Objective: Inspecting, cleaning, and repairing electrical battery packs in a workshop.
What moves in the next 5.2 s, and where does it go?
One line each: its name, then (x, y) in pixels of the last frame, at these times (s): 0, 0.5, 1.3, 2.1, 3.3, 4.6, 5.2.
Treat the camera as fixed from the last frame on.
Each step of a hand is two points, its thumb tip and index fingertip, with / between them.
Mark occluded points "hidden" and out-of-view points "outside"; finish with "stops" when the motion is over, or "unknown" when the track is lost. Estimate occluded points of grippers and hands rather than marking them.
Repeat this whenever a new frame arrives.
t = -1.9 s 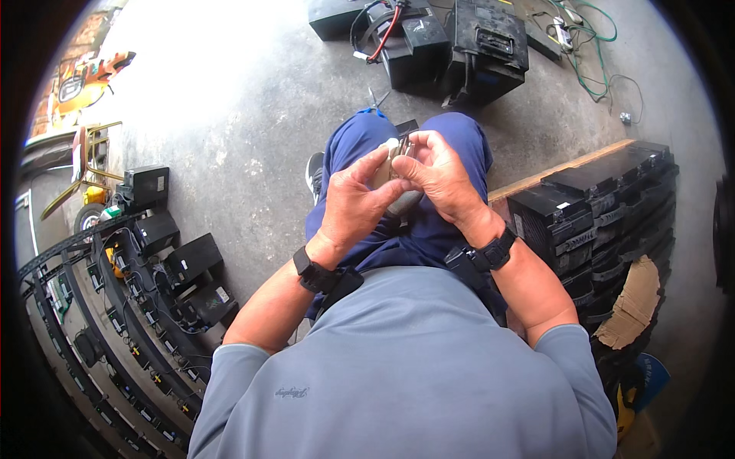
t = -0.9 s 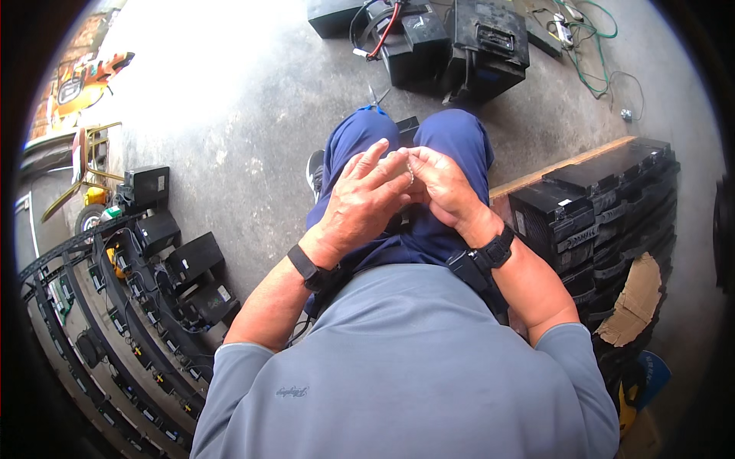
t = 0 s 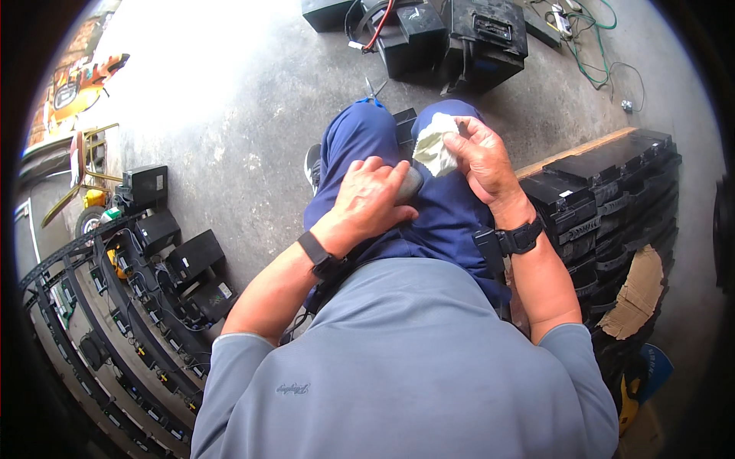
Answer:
small grey zippered case: (408, 184) (386, 178) (371, 156) (376, 175) (381, 162) (385, 160) (393, 166)
pale cleaning cloth: (435, 145) (432, 172) (408, 158) (396, 163) (393, 167) (382, 173) (379, 175)
left hand: (407, 208)/(404, 165) (374, 172)/(380, 158) (364, 141)/(377, 131) (376, 148)/(392, 144) (385, 147)/(392, 135) (376, 144)/(378, 133) (378, 154)/(383, 137)
right hand: (449, 133)/(442, 122) (439, 165)/(431, 146) (416, 152)/(412, 136) (407, 181)/(407, 159) (411, 163)/(409, 147) (402, 187)/(405, 135) (401, 195)/(399, 133)

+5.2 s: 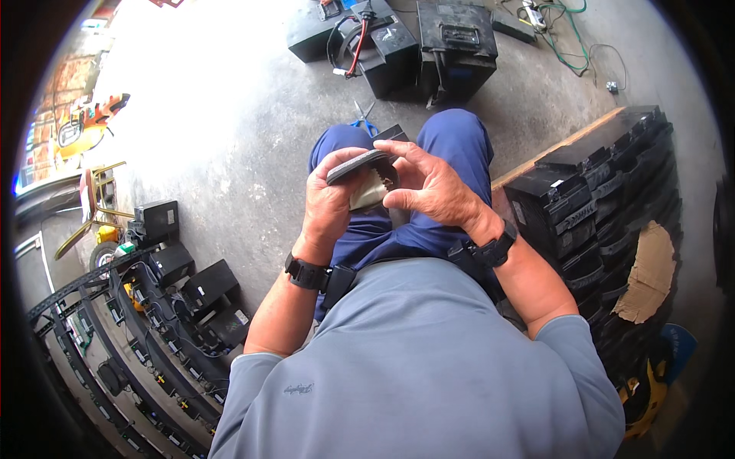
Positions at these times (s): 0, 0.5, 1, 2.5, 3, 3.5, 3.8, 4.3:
small grey zippered case: (363, 176) (358, 170) (360, 173) (381, 171) (378, 168) (381, 170) stops
left hand: (362, 170)/(364, 154) (356, 160)/(358, 146) (363, 180)/(362, 148) (396, 196)/(381, 150) (386, 187)/(373, 153) (395, 197)/(382, 152) stops
right hand: (385, 204)/(377, 149) (385, 189)/(384, 152) (385, 185)/(382, 153) (399, 154)/(392, 149) (396, 173)/(389, 145) (404, 176)/(391, 147) (406, 169)/(392, 149) (401, 162)/(393, 151)

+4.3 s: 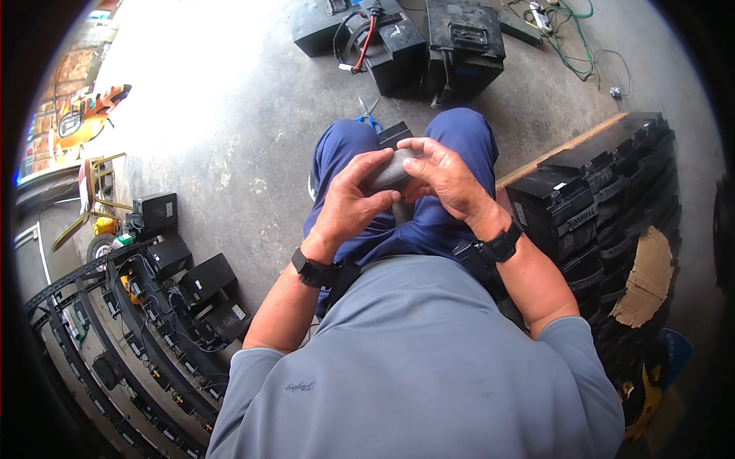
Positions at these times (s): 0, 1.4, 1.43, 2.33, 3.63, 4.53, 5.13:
small grey zippered case: (389, 171) (384, 171) (383, 171) (382, 207) (350, 170) hidden hidden
left hand: (399, 198)/(390, 151) (366, 188)/(372, 156) (368, 189)/(373, 158) (390, 218)/(391, 197) (341, 171)/(336, 160) (327, 316)/(330, 302) (327, 286)/(318, 270)
right hand: (408, 159)/(400, 147) (401, 168)/(395, 143) (398, 172)/(393, 143) (394, 181)/(393, 180) (388, 183)/(389, 179) (441, 121)/(438, 118) (441, 120)/(439, 117)

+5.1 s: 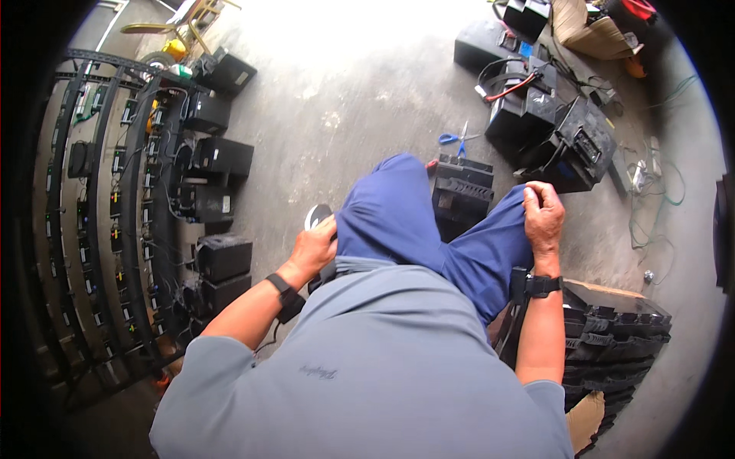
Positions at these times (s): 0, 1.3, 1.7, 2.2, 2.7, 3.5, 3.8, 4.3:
left hand: (334, 239)/(339, 220) (338, 213)/(340, 203) (322, 226)/(324, 210) (461, 144)/(460, 137) (453, 208)/(451, 197) (440, 253)/(432, 252) (443, 254)/(433, 251) (448, 230)/(444, 230)
right hand: (530, 187)/(530, 184) (520, 189)/(521, 186) (528, 193)/(530, 190) (560, 161)/(556, 155) (471, 211)/(472, 201) (448, 255)/(459, 254) (454, 255)/(460, 254) (464, 231)/(466, 230)

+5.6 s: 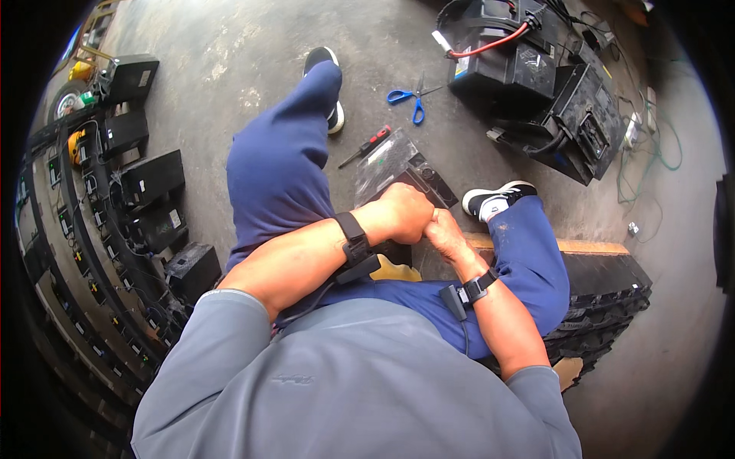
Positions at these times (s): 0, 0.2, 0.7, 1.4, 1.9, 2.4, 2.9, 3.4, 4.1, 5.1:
black battery pack with textured sides: (400, 174) (401, 177) (407, 185) (412, 190) (410, 190) (406, 183) (424, 191) (404, 178) (428, 169) (446, 170)
left hand: (412, 233)/(408, 223) (419, 243)/(416, 232) (429, 279)/(431, 250) (427, 300)/(428, 280) (427, 302)/(428, 282) (459, 269)/(456, 255) (471, 240)/(469, 235) (475, 235)/(469, 229) (463, 221)/(455, 215) (462, 257)/(455, 245)
right hand: (417, 224)/(408, 222) (422, 232)/(419, 230) (432, 251)/(433, 245) (446, 260)/(450, 257) (444, 261)/(449, 255) (440, 253)/(445, 248) (441, 225)/(438, 223) (451, 217)/(442, 212) (477, 184)/(476, 184) (501, 161)/(510, 151)

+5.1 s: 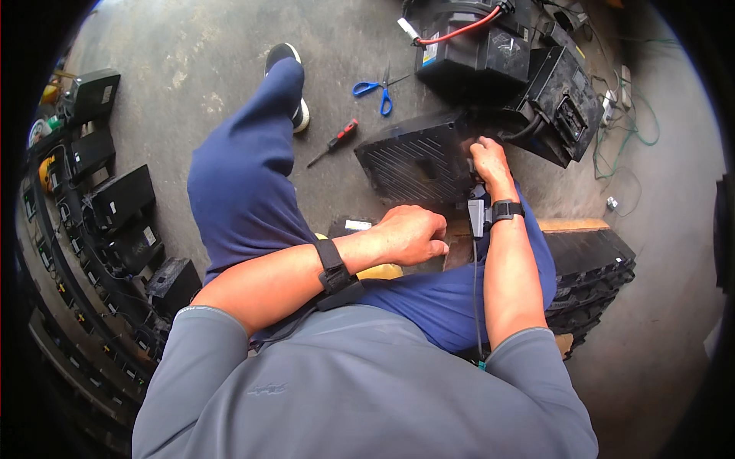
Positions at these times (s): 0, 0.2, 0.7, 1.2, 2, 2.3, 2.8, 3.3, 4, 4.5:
red and black screwdriver: (333, 142) (333, 142) (333, 142) (333, 142) (333, 142) (333, 142) (327, 147) (385, 149) (512, 165) (509, 159)
left hand: (442, 251)/(434, 238) (447, 257)/(440, 244) (447, 262)/(442, 248) (449, 256)/(444, 243) (451, 249)/(444, 234) (430, 231)/(421, 205) (411, 177)/(414, 149) (426, 123)/(424, 111) (457, 101)/(446, 92) (478, 111)/(467, 99)
right hand: (475, 147)/(483, 136) (479, 152)/(479, 144) (483, 172)/(475, 177) (463, 166)/(456, 170) (458, 132)/(464, 120) (357, 138)/(352, 128) (347, 154)/(344, 146) (366, 119)/(363, 112) (511, 172)/(514, 159) (506, 164)/(511, 151)

